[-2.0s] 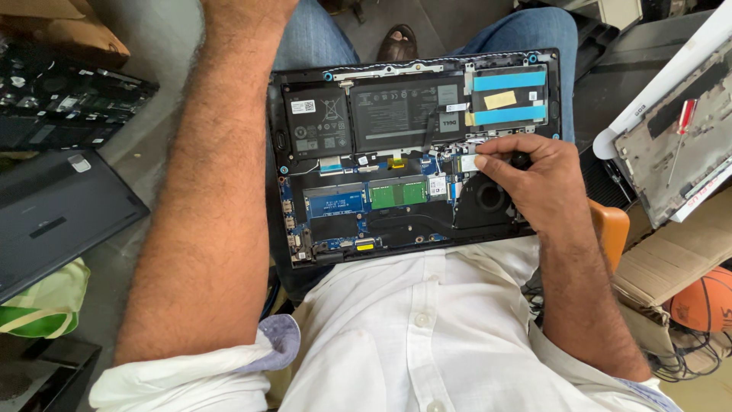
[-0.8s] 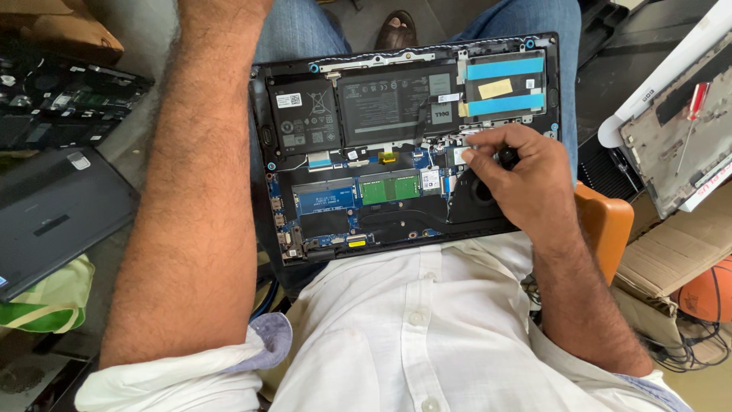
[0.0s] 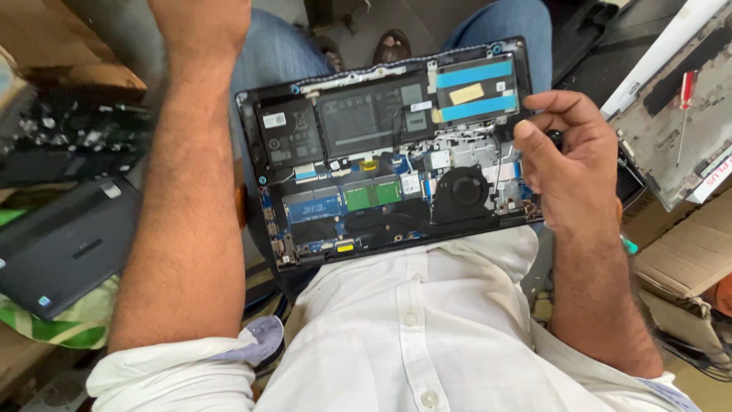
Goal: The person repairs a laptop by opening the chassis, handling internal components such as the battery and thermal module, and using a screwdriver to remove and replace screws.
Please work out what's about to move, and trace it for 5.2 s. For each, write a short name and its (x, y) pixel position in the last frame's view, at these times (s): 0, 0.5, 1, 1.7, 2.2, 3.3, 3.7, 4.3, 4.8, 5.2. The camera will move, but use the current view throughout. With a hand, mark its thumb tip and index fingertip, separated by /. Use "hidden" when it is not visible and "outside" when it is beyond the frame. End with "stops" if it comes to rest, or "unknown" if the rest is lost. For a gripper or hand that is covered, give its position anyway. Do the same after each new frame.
silver metal SSD cover plate: hidden hidden hidden (412, 99) (445, 157) (468, 167) (467, 168) (463, 165) stops
black-handled screwdriver: (554, 140) (549, 111) (515, 122) (543, 122) (517, 146) (534, 173) (524, 169) hidden hidden hidden
right hand: (517, 129)/(527, 106) (510, 102)/(524, 77) (481, 115)/(500, 75) (503, 114)/(521, 77) (473, 146)/(474, 132) (497, 176)/(496, 148) (492, 176)/(489, 150) (491, 175)/(490, 146) (484, 176)/(480, 152) (483, 177)/(479, 155)

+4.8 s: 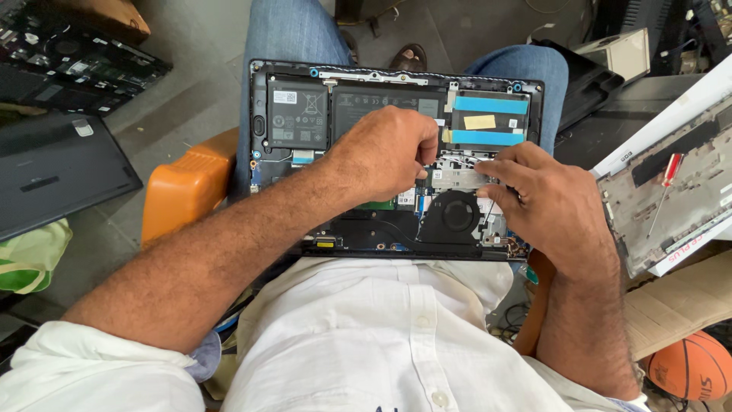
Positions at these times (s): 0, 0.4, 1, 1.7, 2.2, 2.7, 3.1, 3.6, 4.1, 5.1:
silver metal SSD cover plate: (460, 180) (460, 180) (462, 179) (466, 177) (462, 180) (465, 178) (465, 179) (465, 181) (465, 182) (474, 173)
left hand: (421, 174)/(422, 165) (436, 186)/(426, 167) (444, 194)/(435, 167) (443, 192)/(435, 172) (446, 149)/(438, 144) (448, 175)/(450, 112) (446, 180)/(442, 104) (447, 183)/(440, 109) (445, 180)/(438, 111) (454, 171)/(464, 145)

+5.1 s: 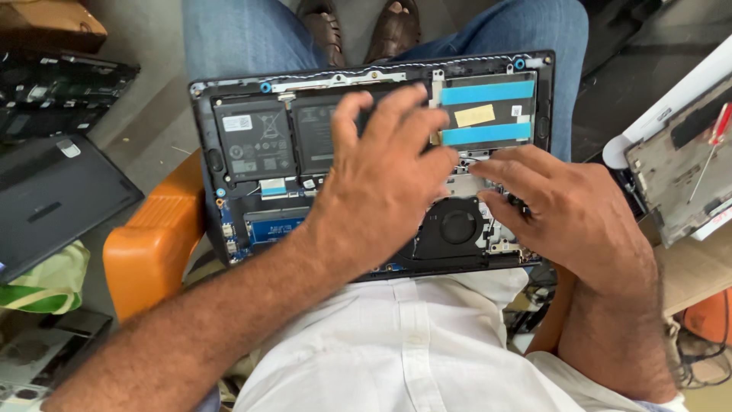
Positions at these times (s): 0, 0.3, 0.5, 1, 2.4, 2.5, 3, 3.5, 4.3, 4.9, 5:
silver metal SSD cover plate: (464, 184) (464, 178) (463, 176) (464, 174) (474, 216) stops
open laptop with exposed internals: (375, 169) (375, 169) (375, 169) (375, 169) (361, 172) (362, 176) (384, 174) (384, 158) (374, 180) (385, 178) (390, 180)
left hand: (440, 188)/(447, 157) (437, 195)/(446, 191) (435, 195)/(445, 190) (438, 197)/(442, 181) (413, 272)/(445, 190) (413, 272)/(447, 192) (426, 276)/(456, 199) (434, 269)/(457, 188) (435, 283)/(447, 207) (438, 278)/(454, 204) (439, 281)/(457, 205)
right hand: (482, 199)/(479, 169) (479, 197)/(488, 155) (478, 193)/(490, 153) (482, 185)/(497, 165) (512, 144)/(518, 127) (507, 141)/(522, 116) (470, 118)/(488, 101) (450, 104)/(460, 85) (482, 99)/(490, 86) (512, 129)/(518, 118) (508, 130)/(514, 121)

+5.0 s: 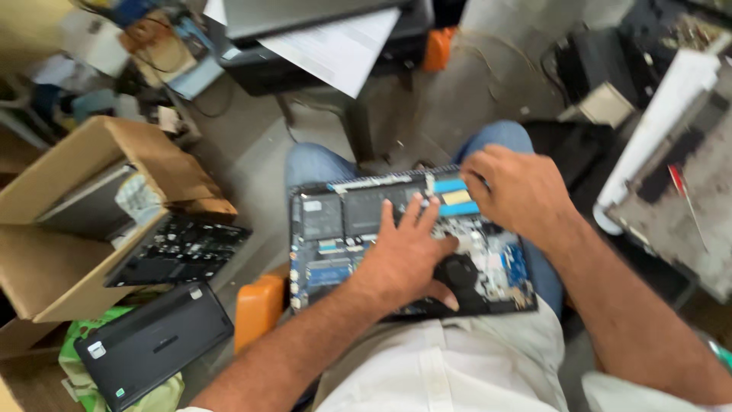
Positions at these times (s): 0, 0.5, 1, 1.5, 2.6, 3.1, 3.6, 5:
open laptop with exposed internals: (408, 244) (403, 259) (404, 251) (414, 246) (388, 221) (414, 211) (425, 230) (421, 222)
left hand: (453, 308)/(454, 244) (439, 315)/(455, 254) (449, 269)/(461, 258) (469, 255)/(467, 237) (451, 273)/(461, 226) (442, 252)/(451, 201) (467, 290)/(484, 226) (472, 288)/(489, 222)
right hand: (462, 175)/(467, 172) (382, 55)/(386, 49) outside outside (435, 176)/(434, 163) (489, 183)/(488, 168) (526, 223)/(525, 213) (519, 226)/(521, 215)

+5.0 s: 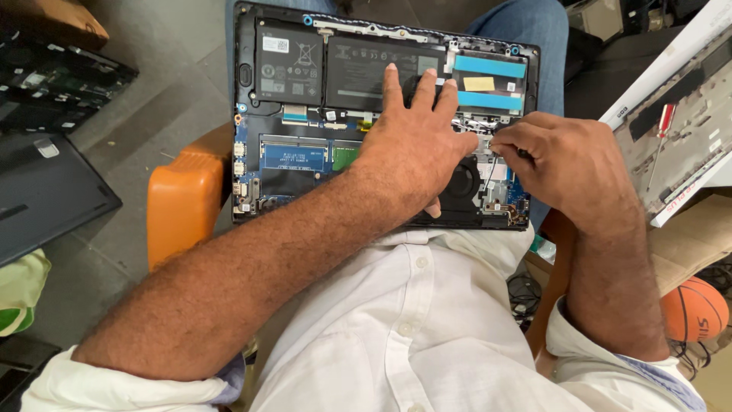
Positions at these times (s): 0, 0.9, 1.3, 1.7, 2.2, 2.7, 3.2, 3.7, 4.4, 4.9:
black-handled screwdriver: hidden (538, 140) (535, 132) (533, 126) (530, 116) (515, 117) (512, 116) (516, 111) (501, 126) (485, 122)
left hand: (428, 216)/(464, 141) (432, 212)/(464, 143) (438, 209)/(462, 139) (461, 156)/(468, 131) (460, 153)/(456, 144) (465, 153)/(450, 150) (458, 159)/(446, 159) (454, 158)/(445, 159) (449, 161)/(443, 158) (448, 164)/(442, 159)
right hand: (496, 152)/(502, 140) (510, 133)/(514, 121) (507, 129)/(511, 118) (508, 125)/(512, 116) (527, 121)/(523, 96) (511, 138)/(485, 129) (510, 138)/(481, 132) (511, 139)/(486, 126) (506, 153)/(479, 141) (503, 145)/(477, 137)

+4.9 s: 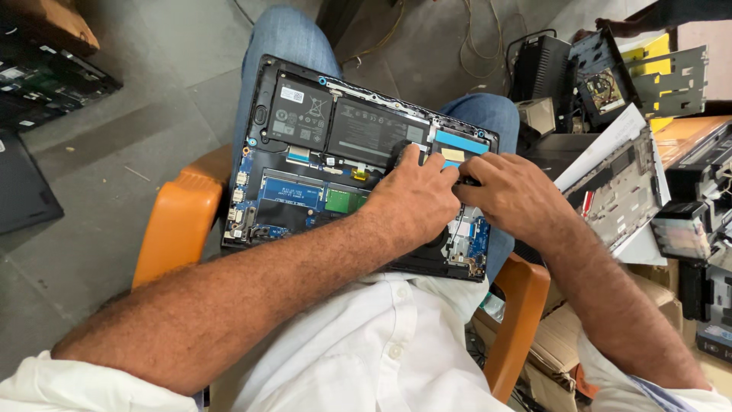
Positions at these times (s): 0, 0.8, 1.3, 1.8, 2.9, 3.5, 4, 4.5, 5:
right hand: (481, 202)/(461, 193) (480, 210)/(462, 192) (478, 203)/(458, 190) (470, 203)/(465, 193) (483, 196)/(479, 182) (482, 204)/(464, 190) (485, 200)/(457, 190) (484, 199)/(458, 190) (474, 200)/(467, 192)

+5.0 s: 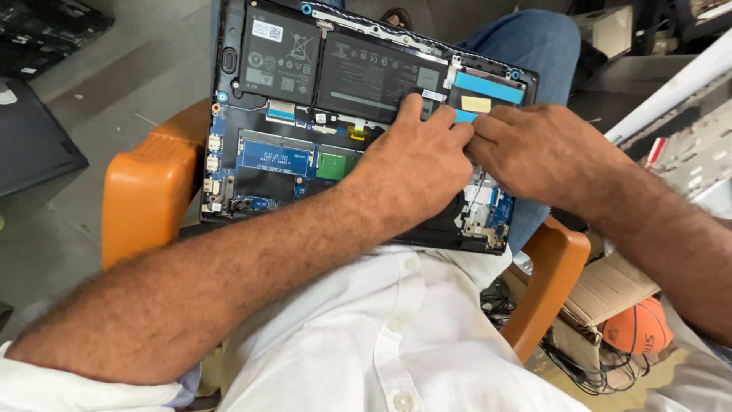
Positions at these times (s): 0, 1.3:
left hand: (443, 175)/(434, 169) (432, 165)/(440, 158)

